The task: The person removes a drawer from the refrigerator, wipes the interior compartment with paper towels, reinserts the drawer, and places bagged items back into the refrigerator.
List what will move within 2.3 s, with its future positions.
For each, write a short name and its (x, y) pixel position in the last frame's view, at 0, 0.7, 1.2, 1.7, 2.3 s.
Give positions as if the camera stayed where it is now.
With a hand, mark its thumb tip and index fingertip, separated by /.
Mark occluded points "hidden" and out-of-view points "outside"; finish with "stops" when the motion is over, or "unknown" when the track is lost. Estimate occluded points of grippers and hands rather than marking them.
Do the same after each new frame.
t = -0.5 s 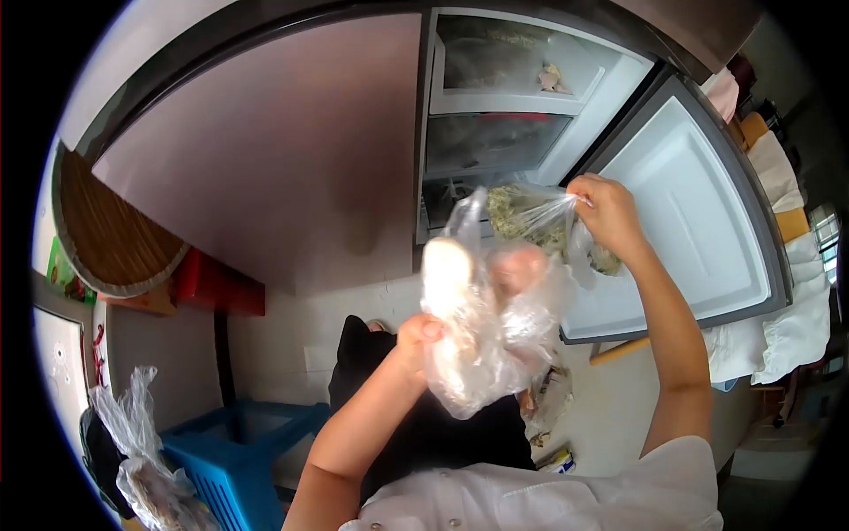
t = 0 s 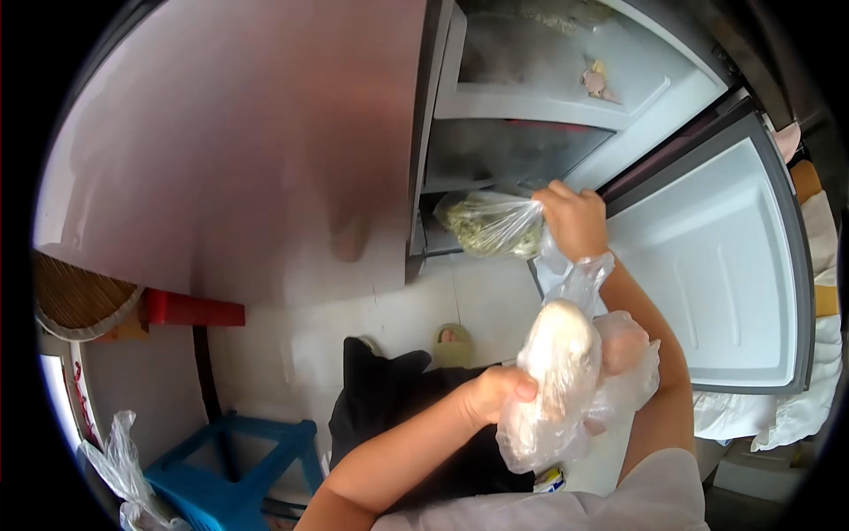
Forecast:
clear plastic bag of green vegetables: (495, 223) (480, 220) (462, 218) (462, 230) (454, 226)
bunch of clear plastic bags with white and pink frozen food: (574, 378) (567, 370) (556, 371) (547, 357) (517, 330)
left hand: (522, 393)/(576, 369) (516, 385)/(573, 363) (494, 388)/(554, 361) (492, 381)/(549, 355) (468, 348)/(507, 318)
right hand: (547, 206)/(541, 200) (528, 188)/(516, 179) (498, 207)/(495, 202) (499, 217)/(491, 214) (500, 222)/(489, 221)

